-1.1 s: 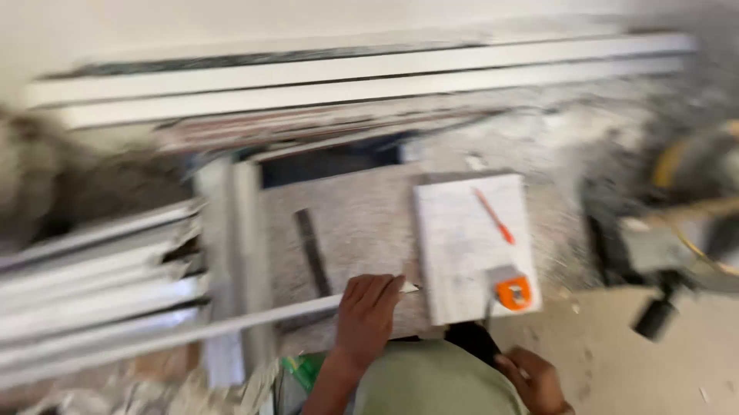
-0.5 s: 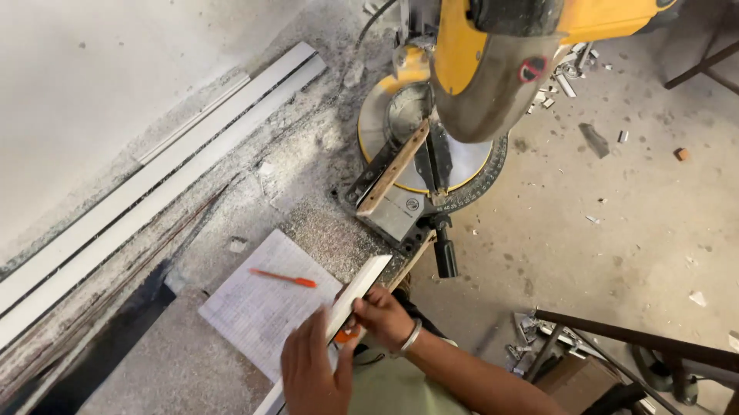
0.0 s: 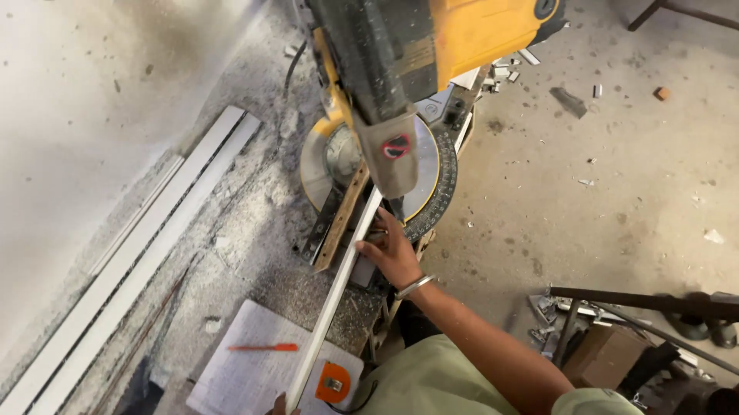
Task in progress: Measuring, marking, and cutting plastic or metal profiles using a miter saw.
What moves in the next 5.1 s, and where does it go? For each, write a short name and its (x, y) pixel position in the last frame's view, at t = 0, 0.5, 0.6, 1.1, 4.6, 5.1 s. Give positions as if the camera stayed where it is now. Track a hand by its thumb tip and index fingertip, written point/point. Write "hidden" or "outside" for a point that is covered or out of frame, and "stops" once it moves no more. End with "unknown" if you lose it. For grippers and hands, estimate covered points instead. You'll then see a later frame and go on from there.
long thin white profile strip: (331, 303) (323, 282) (331, 261) (306, 302) (294, 346) (293, 347)
right hand: (361, 239)/(378, 214) (344, 235)/(363, 199) (351, 232)/(365, 201) (483, 122)/(500, 106) unknown

